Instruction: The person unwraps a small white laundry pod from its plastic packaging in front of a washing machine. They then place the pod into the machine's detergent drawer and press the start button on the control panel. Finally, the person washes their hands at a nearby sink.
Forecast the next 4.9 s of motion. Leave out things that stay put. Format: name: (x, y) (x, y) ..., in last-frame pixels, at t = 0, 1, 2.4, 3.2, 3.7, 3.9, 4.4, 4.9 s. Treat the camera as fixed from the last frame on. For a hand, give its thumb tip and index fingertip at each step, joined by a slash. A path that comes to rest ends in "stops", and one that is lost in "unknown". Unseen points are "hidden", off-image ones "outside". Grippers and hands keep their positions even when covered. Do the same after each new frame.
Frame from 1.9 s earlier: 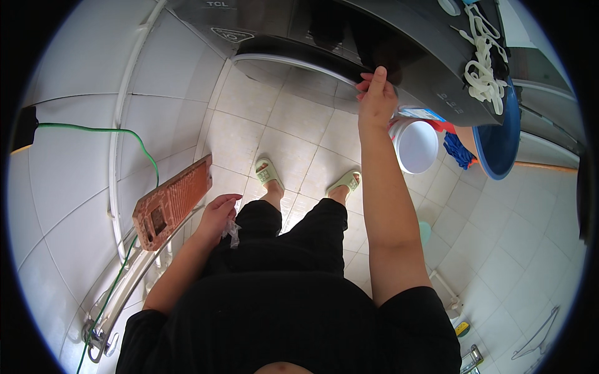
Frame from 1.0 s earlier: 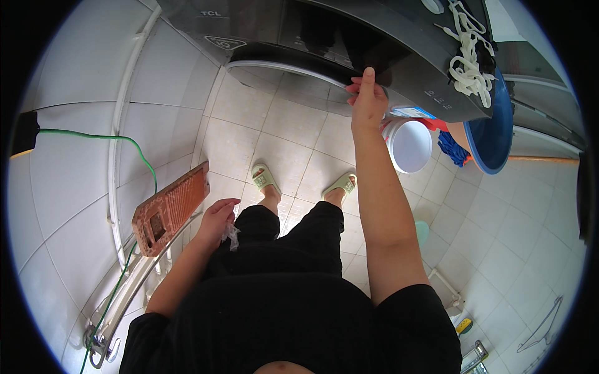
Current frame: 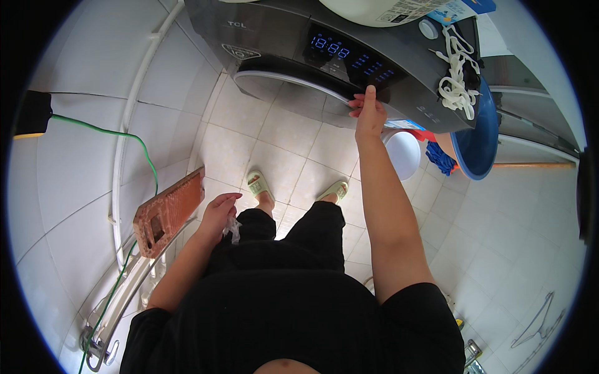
crumpled clear plastic wrapper: (233, 229) (223, 224) (229, 231) (233, 231) (231, 231) (233, 231) (245, 205) (301, 199)
left hand: (234, 199)/(241, 197) (222, 194)/(230, 191) (232, 202)/(238, 201) (234, 202)/(240, 199) (232, 202)/(239, 199) (234, 202)/(241, 200) (241, 172)/(253, 176) (307, 165)/(318, 176)
right hand: (369, 87)/(355, 98) (327, 76)/(326, 91) (332, 79)/(326, 93) (331, 84)/(324, 92) (325, 84)/(325, 92) (329, 84)/(329, 95) (328, 101)/(329, 103) (388, 202)/(378, 202)

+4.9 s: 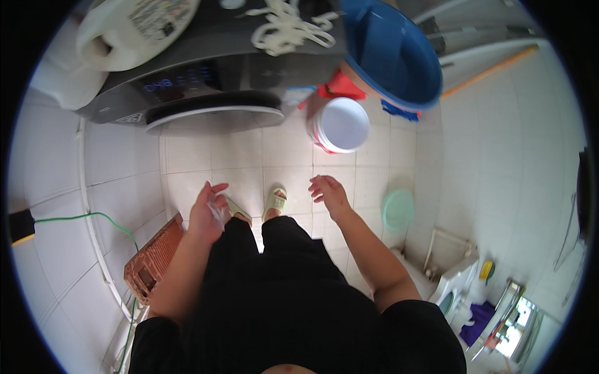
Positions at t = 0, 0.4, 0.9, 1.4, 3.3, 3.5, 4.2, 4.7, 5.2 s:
crumpled clear plastic wrapper: (216, 213) (258, 194) (272, 200) (403, 282) hidden hidden hidden hidden (259, 293)
left hand: (207, 182)/(225, 186) (274, 170)/(291, 179) (299, 197)/(310, 211) (420, 290)/(416, 298) outside outside outside (280, 318)/(279, 316) (262, 294)/(260, 297)
right hand: (318, 178)/(311, 182) (374, 225)/(363, 226) (382, 286)/(371, 280) (383, 345)/(380, 339) outside outside (238, 352)/(243, 347) (271, 314)/(275, 311) (273, 300)/(275, 300)

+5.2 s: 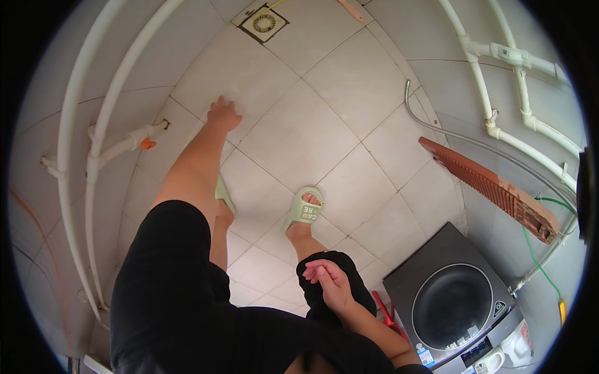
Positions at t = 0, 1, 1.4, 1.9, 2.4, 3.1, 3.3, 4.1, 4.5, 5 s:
right hand: (317, 269)/(307, 266) (308, 354)/(296, 341) outside outside outside outside outside outside stops

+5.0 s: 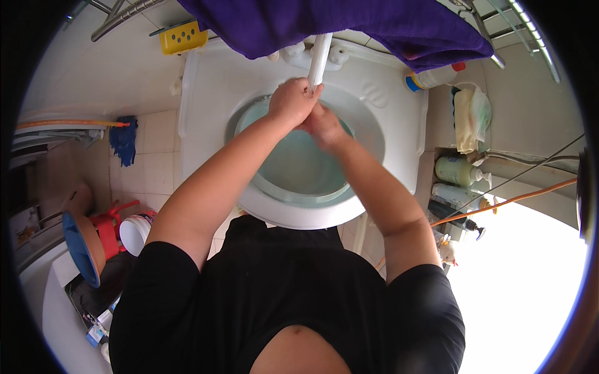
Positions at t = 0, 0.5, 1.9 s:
left hand: (321, 89)/(308, 93) (306, 95)/(310, 100) (199, 327)/(202, 326)
right hand: (311, 91)/(294, 105) (334, 65)/(330, 53) (144, 176)/(162, 168)

